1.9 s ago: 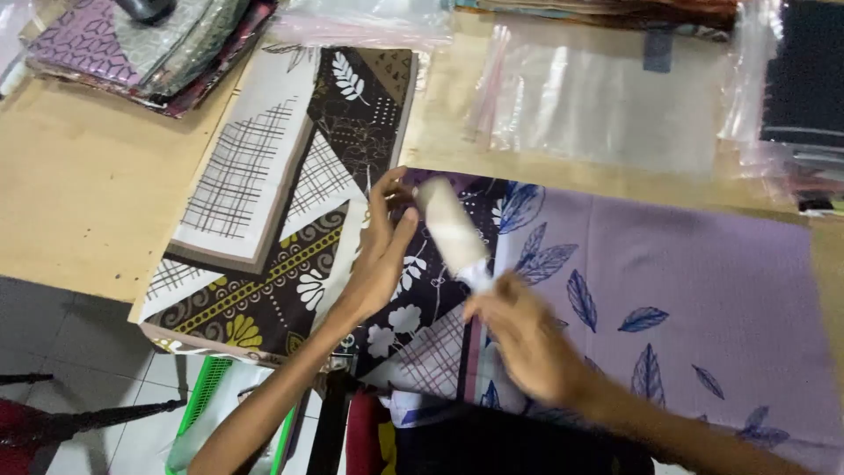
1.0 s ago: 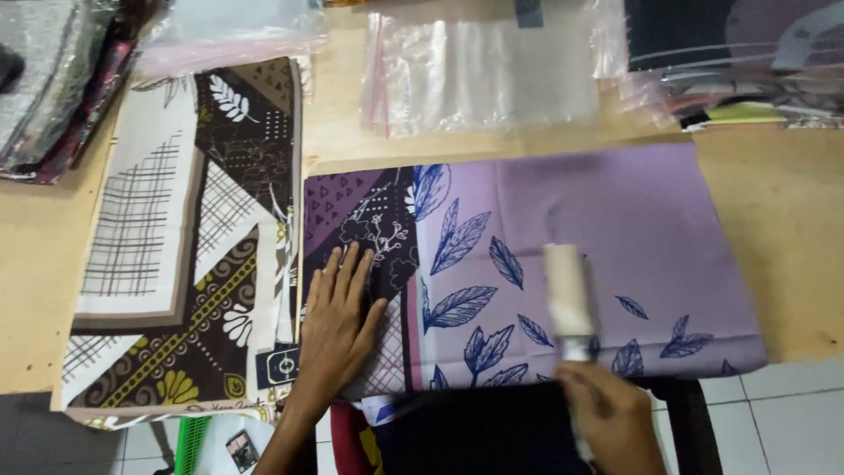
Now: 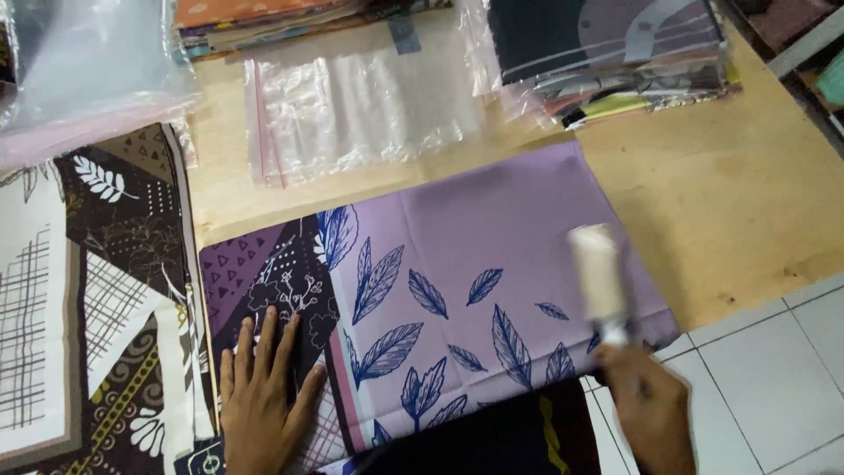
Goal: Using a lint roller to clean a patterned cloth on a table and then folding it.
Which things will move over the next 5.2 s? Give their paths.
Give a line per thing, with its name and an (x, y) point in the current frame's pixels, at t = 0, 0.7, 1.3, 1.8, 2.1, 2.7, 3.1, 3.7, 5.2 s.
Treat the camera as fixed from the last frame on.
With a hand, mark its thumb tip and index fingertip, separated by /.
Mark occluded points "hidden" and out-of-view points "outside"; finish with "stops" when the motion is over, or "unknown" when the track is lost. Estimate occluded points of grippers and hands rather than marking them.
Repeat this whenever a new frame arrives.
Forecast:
white lint roller: (601, 288) (655, 268) (449, 218) (505, 190) (541, 182) (521, 192) (460, 233) (480, 218) (574, 192)
left hand: (320, 369)/(295, 314) (322, 368)/(294, 314) (358, 262)/(348, 211) (352, 265)/(337, 207) (352, 264)/(335, 206) (351, 263)/(335, 204) (353, 261)/(334, 203) (352, 261)/(332, 203) (347, 267)/(331, 209)
right hand: (612, 362)/(594, 355) (650, 341)/(632, 331) (484, 278)/(467, 275) (536, 258)/(513, 247) (563, 246)/(548, 238) (547, 251)/(533, 243) (507, 293)/(488, 280) (508, 286)/(492, 271) (583, 260)/(572, 249)

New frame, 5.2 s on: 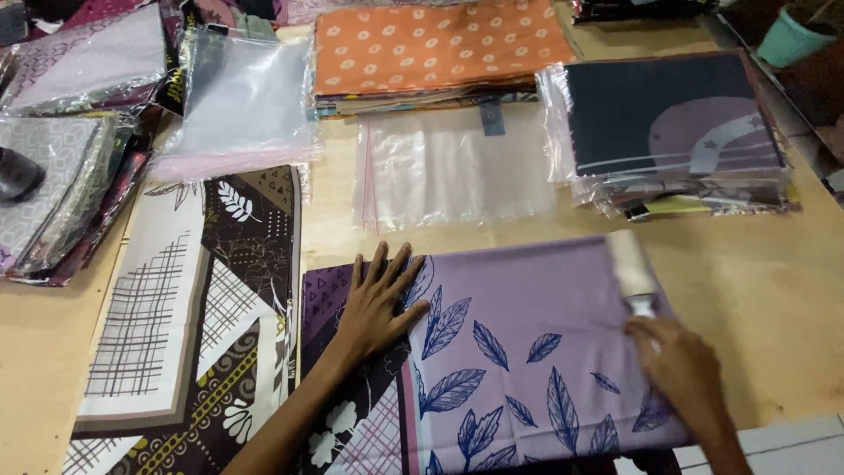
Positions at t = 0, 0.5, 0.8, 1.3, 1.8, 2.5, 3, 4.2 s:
white lint roller: (633, 274) (609, 314) (543, 371) (625, 355) (658, 355) (691, 356) (582, 242) (560, 72)
purple leaf-patterned cloth: (494, 359) (496, 364) (496, 362) (502, 364) (493, 354) (495, 356) (500, 356) (494, 256)
left hand: (428, 307)/(422, 255) (427, 308)/(422, 254) (431, 318)/(423, 255) (444, 368)/(434, 303) (420, 409)/(406, 341) (417, 402)/(400, 335) (356, 286)/(350, 260) (341, 118)/(331, 131)
right hand: (636, 339)/(625, 326) (612, 387)/(600, 373) (575, 449)/(563, 432) (632, 442)/(618, 425) (658, 429)/(649, 410) (707, 430)/(698, 409) (612, 258)/(617, 246) (605, 90)/(610, 96)

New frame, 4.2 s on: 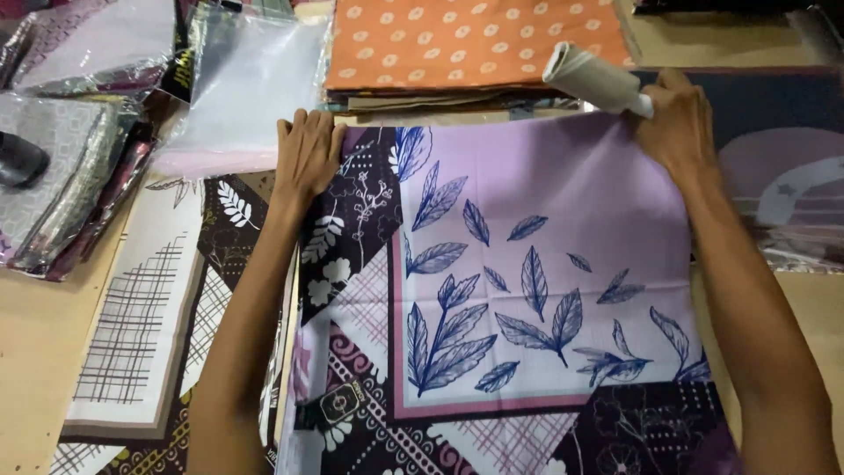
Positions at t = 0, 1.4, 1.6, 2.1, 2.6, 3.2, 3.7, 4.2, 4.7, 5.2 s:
white lint roller: (600, 83) (773, 460) (749, 451) (775, 450) (774, 425) (771, 418) (610, 438) (532, 398) (502, 395) (535, 333)
purple leaf-patterned cloth: (501, 290) (495, 341) (493, 342) (499, 338) (504, 318) (506, 317) (505, 336) (500, 357) (499, 329) (499, 334)
left hand: (342, 126)/(331, 139) outside outside outside outside outside (285, 468)/(287, 467) (360, 385)/(342, 329) (358, 324)/(335, 278) (425, 364)/(408, 290)
right hand: (651, 109)/(657, 117) outside outside outside (758, 469)/outside (753, 464)/(771, 458) outside/(646, 470) (569, 442)/(570, 409) (542, 431)/(536, 401) (546, 406)/(553, 392)

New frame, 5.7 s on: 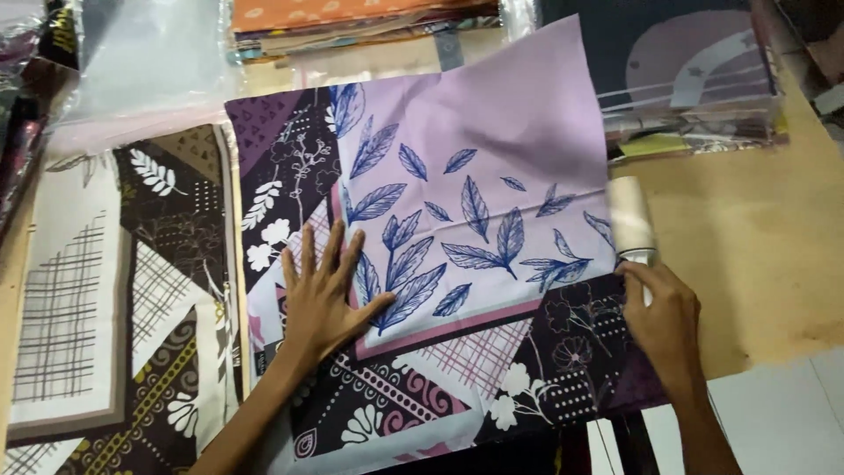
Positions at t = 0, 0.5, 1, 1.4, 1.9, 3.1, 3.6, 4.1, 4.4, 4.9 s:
white lint roller: (633, 230) (576, 251) (494, 313) (574, 276) (601, 298) (688, 378) (709, 369) (632, 379) (717, 358) (401, 250)
left hand: (391, 302)/(359, 229) (394, 298)/(364, 232) (447, 377)/(432, 293) (450, 380)/(434, 296) (451, 381)/(436, 297) (448, 383)/(437, 297) (450, 381)/(438, 295) (448, 378)/(437, 295) (444, 368)/(432, 289) (321, 217)/(331, 203)
right hand: (625, 281)/(612, 270) (585, 311)/(573, 307) (520, 369)/(511, 356) (583, 341)/(568, 331) (600, 368)/(585, 365) (672, 445)/(659, 431) (693, 432)/(676, 419) (634, 451)/(621, 440) (706, 430)/(682, 412) (447, 278)/(447, 260)

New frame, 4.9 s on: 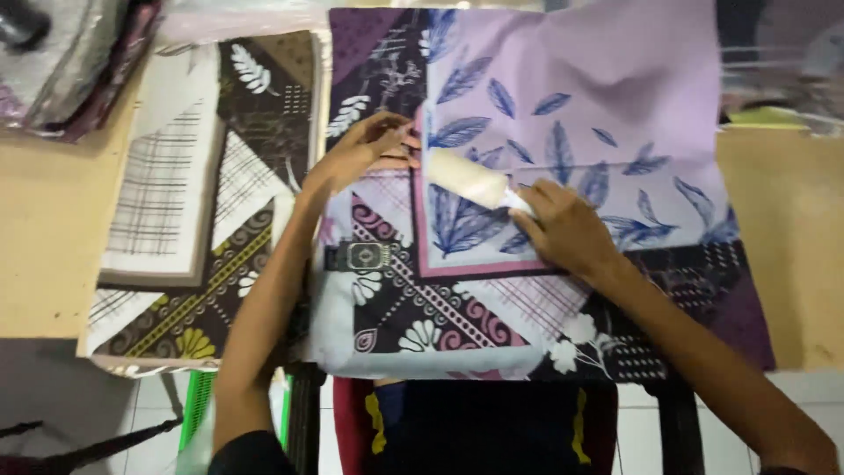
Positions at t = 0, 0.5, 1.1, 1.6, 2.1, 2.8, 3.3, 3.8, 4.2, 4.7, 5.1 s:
white lint roller: (473, 182) (485, 210) (485, 171) (436, 178) (377, 381) (329, 423) (402, 344) (636, 335) (647, 346) (586, 346) (722, 314)
left hand: (405, 132)/(414, 122) (402, 168)/(411, 154) (267, 260)/(283, 260) (356, 158)/(374, 142) (372, 159)/(379, 125) (371, 150)/(378, 125) (367, 299)/(386, 249) (419, 325)/(405, 258) (427, 335)/(410, 258) (427, 334)/(413, 261) (430, 315)/(411, 250)
right hand: (515, 218)/(518, 201) (526, 245)/(524, 233) (519, 203)/(523, 184) (483, 202)/(477, 183) (438, 362)/(420, 347) (392, 438)/(383, 409) (410, 403)/(394, 409) (613, 398)/(592, 401) (644, 404)/(620, 408) (604, 407)/(581, 407) (729, 377)/(681, 372)

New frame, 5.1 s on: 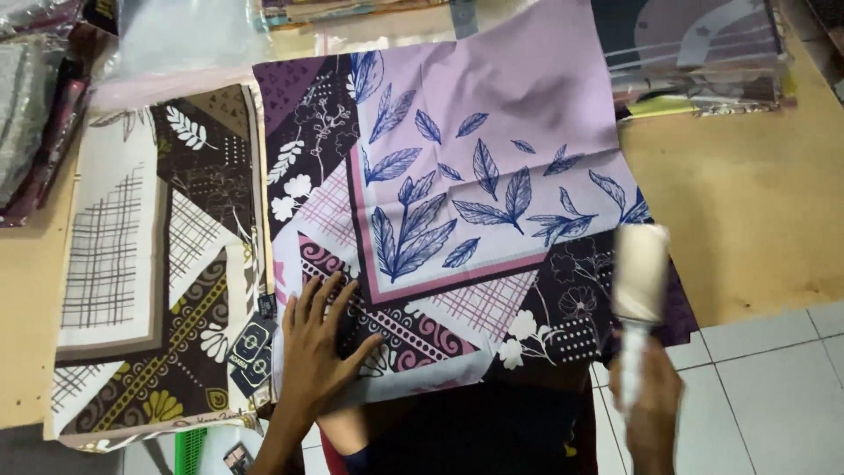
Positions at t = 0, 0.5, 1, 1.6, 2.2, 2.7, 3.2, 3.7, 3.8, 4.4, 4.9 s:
white lint roller: (638, 288) (491, 218) (519, 228) (503, 237) (510, 238) (491, 249) (533, 185) (342, 244) (344, 294) (333, 312) (333, 246)
left hand: (381, 335)/(355, 276) (386, 226)/(359, 165) (384, 227)/(356, 160) (389, 236)/(358, 163) (388, 240)/(357, 163) (388, 241)/(355, 164) (372, 205)/(354, 164) (310, 148)/(326, 139) (310, 148)/(325, 136) stops
right hand: (651, 344)/(615, 346) (507, 271)/(516, 254) (538, 278)/(549, 267) (520, 288)/(527, 276) (523, 297)/(537, 279) (515, 297)/(524, 283) (534, 240)/(555, 224) (389, 260)/(386, 249) (391, 297)/(392, 289) (380, 322)/(386, 313) (377, 261)/(375, 247)

